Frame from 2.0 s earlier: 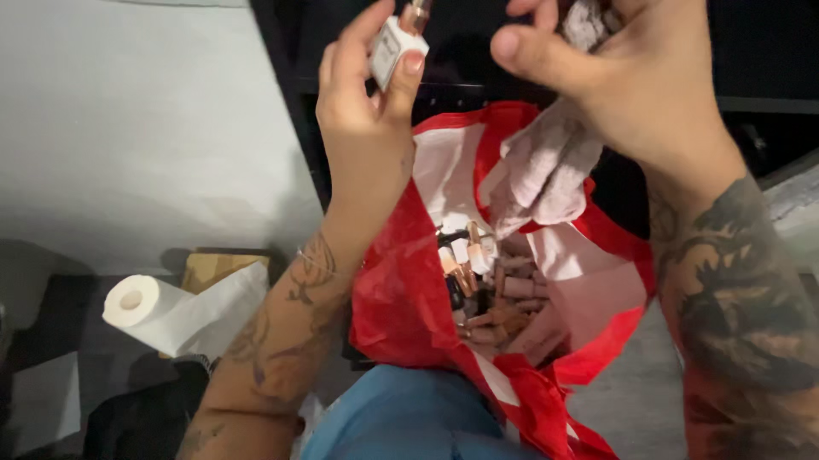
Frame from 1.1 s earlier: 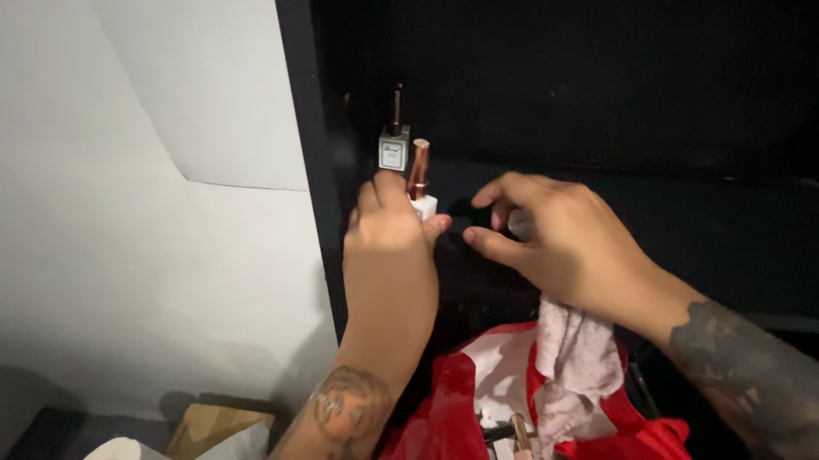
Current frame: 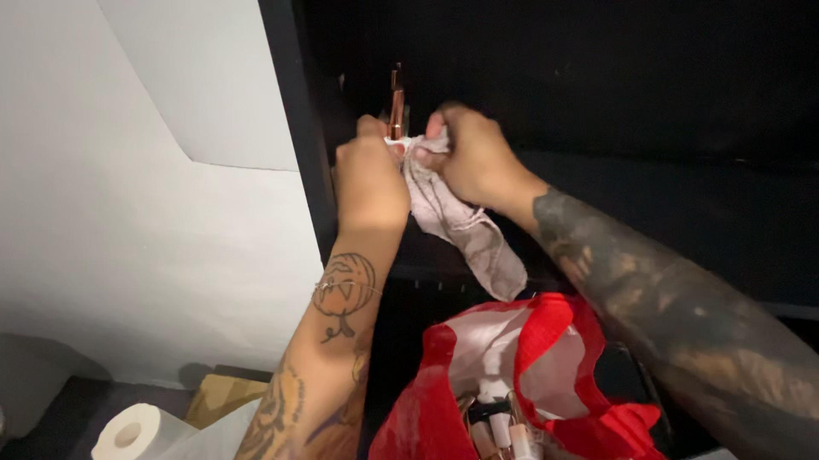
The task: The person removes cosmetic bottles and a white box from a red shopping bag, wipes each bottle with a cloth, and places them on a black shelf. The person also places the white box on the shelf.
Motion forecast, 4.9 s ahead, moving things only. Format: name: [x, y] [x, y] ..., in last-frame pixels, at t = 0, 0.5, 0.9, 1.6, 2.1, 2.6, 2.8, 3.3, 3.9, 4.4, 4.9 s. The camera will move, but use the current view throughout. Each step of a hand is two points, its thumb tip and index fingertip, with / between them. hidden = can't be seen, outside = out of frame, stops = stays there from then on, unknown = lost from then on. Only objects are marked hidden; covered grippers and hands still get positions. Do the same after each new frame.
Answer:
white square bottle with rose-gold cap: [397, 135] [402, 140] [402, 141] [386, 114] [395, 124] stops
left hand: [396, 143]/[382, 132] [424, 156]/[393, 138] [414, 166]/[386, 134] [384, 134]/[368, 112] [403, 144]/[364, 120] [403, 147]/[383, 124] [403, 145]/[391, 126] [413, 136]/[395, 126] [399, 128]/[391, 119] [407, 130]/[388, 127] [396, 130]/[372, 112]
right hand: [417, 154]/[434, 136] [420, 163]/[416, 148] [424, 158]/[427, 143] [443, 155]/[449, 140] [437, 153]/[443, 138] [430, 155]/[419, 117] [416, 156]/[418, 124] [402, 153]/[402, 138] [404, 149]/[401, 130] [405, 148]/[406, 135] [418, 162]/[441, 138]

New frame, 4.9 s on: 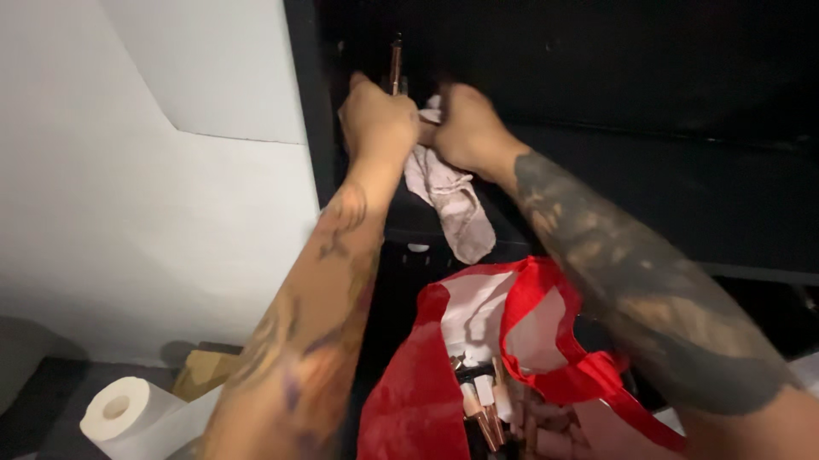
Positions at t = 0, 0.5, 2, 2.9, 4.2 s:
pale pink cloth: [450, 194] [563, 230] [592, 457] outside outside
red shopping bag: [505, 368] [505, 368] [557, 438] [542, 456] outside
left hand: [394, 99]/[369, 79] [540, 340]/[508, 241] [549, 418]/[545, 404] [474, 418]/[475, 417] outside
right hand: [416, 133]/[440, 110] [558, 228]/[597, 184] outside/[574, 442] outside outside/[618, 403]

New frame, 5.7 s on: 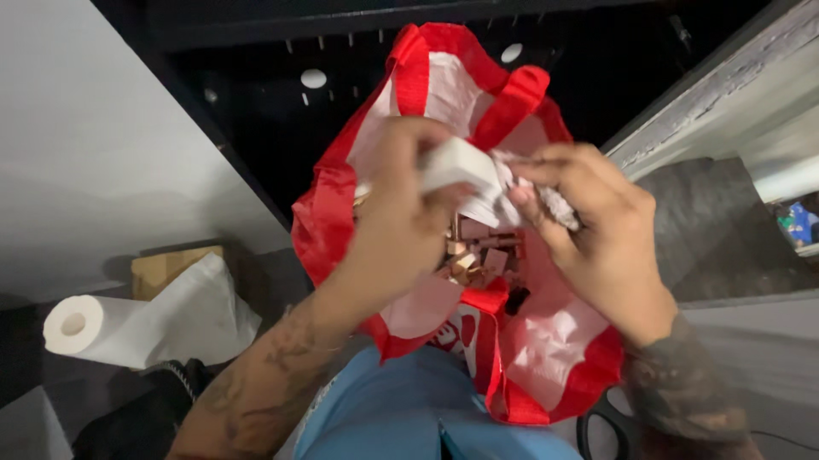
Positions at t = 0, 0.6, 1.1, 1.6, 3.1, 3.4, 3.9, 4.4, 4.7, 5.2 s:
pale pink cloth: [531, 198] [549, 202] [615, 170] [641, 164] [610, 164] [690, 109] [755, 58] [747, 8] [713, 6] outside
white box with barcode: [461, 172] [458, 143] [545, 123] [572, 133] outside outside outside outside outside outside
left hand: [466, 190]/[443, 141] [404, 151]/[386, 124] [509, 170]/[487, 112] [553, 179]/[598, 54] [550, 39]/outside outside outside outside outside outside
right hand: [515, 194]/[523, 169] [519, 182]/[528, 128] [579, 136]/[610, 65] [589, 141]/[628, 56] [577, 143]/[594, 78] [685, 66]/outside [750, 9]/outside outside outside outside

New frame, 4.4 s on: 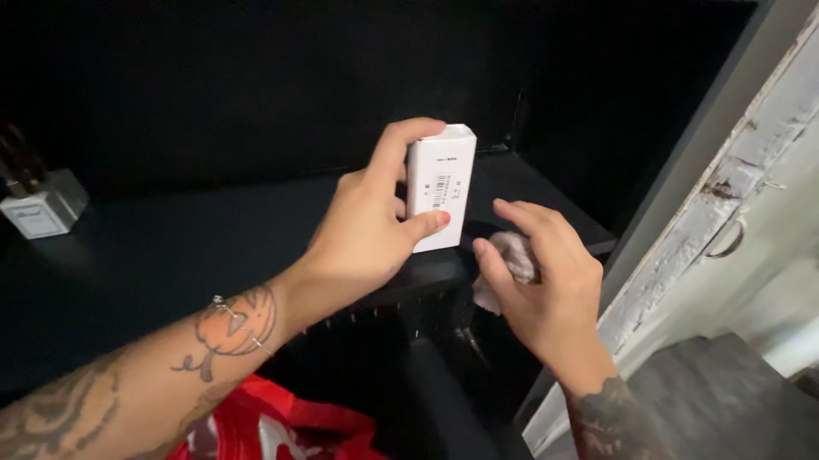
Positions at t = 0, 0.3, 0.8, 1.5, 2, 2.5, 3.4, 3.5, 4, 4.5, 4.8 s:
pale pink cloth: [504, 266] [486, 265] [478, 255] [488, 220] [483, 224] [494, 236] [502, 244] [494, 242] [485, 225] stops
white box with barcode: [440, 188] [411, 184] [414, 116] [456, 95] [465, 97] [486, 143] [490, 184] [497, 183] [490, 118] [488, 111] [483, 113]
left hand: [445, 212]/[440, 122] [420, 206]/[396, 127] [419, 135]/[412, 63] [440, 117]/[451, 46] [452, 116]/[455, 41] [456, 245]/[446, 163] [452, 245]/[470, 218] [456, 213]/[484, 167] [488, 114]/[480, 89] [483, 106]/[469, 101] [475, 117]/[464, 105]
right hand: [479, 243]/[503, 202] [465, 221]/[481, 201] [472, 176]/[477, 190] [482, 161]/[494, 164] [477, 166]/[487, 171] [486, 177]/[500, 178] [498, 198]/[529, 171] [492, 196]/[528, 168] [487, 196]/[507, 199] [485, 199]/[505, 203] [485, 202]/[505, 205]

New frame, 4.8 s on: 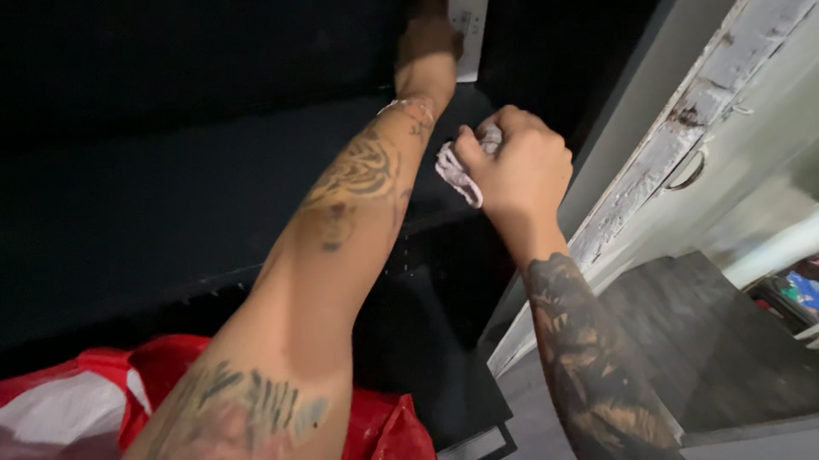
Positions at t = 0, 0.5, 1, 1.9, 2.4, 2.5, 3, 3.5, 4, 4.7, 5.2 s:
pale pink cloth: [462, 166] [463, 171] [465, 171] [472, 171] [470, 171] [472, 171] [470, 180] [482, 245] hidden hidden outside
red shopping bag: [192, 409] [192, 409] [192, 409] [192, 409] [192, 409] [192, 409] [192, 409] [192, 409] outside outside outside
white box with barcode: [467, 31] [470, 35] [460, 37] [468, 39] [477, 39] [480, 42] [472, 53] hidden hidden hidden hidden
left hand: [457, 36]/[445, 22] [472, 38]/[444, 18] [463, 44]/[446, 49] [469, 58]/[452, 37] [476, 54]/[455, 36] [477, 57]/[455, 40] [460, 72]/[431, 49] outside/[335, 409] outside outside outside
right hand: [463, 131]/[487, 134] [464, 133]/[488, 135] [465, 135]/[489, 139] [474, 134]/[498, 138] [473, 133]/[496, 139] [474, 135]/[498, 139] [472, 142]/[495, 146] [506, 181]/[503, 193] outside [411, 321]/[381, 296] outside

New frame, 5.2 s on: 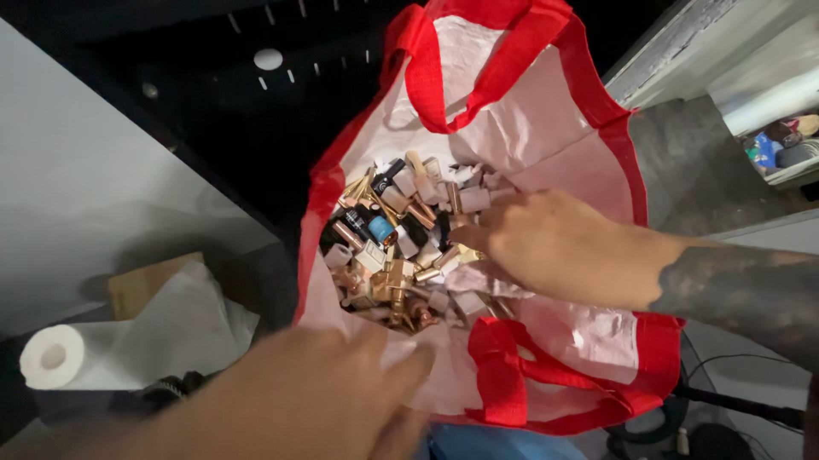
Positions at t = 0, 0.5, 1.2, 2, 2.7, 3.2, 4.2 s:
pale pink cloth: [484, 277] [518, 248] [556, 215] hidden hidden [451, 195] hidden
red shopping bag: [473, 236] [478, 229] [477, 252] [452, 237] [449, 234] [452, 242] [452, 242]
pale cosmetic bottle with shiny copper cap: hidden hidden hidden hidden hidden [393, 190] [400, 214]
left hand: [402, 421]/[403, 352] [441, 285]/[452, 184] [399, 361]/[397, 204] [405, 318]/[387, 169] [384, 273]/[379, 175] [388, 224]/[365, 202] [417, 238]/[394, 205]
right hand: [490, 262]/[451, 226] [514, 233]/[500, 190] [552, 207]/[564, 199] [434, 210]/[420, 185] [412, 215]/[422, 201] [442, 204]/[418, 165] [445, 197]/[448, 193]

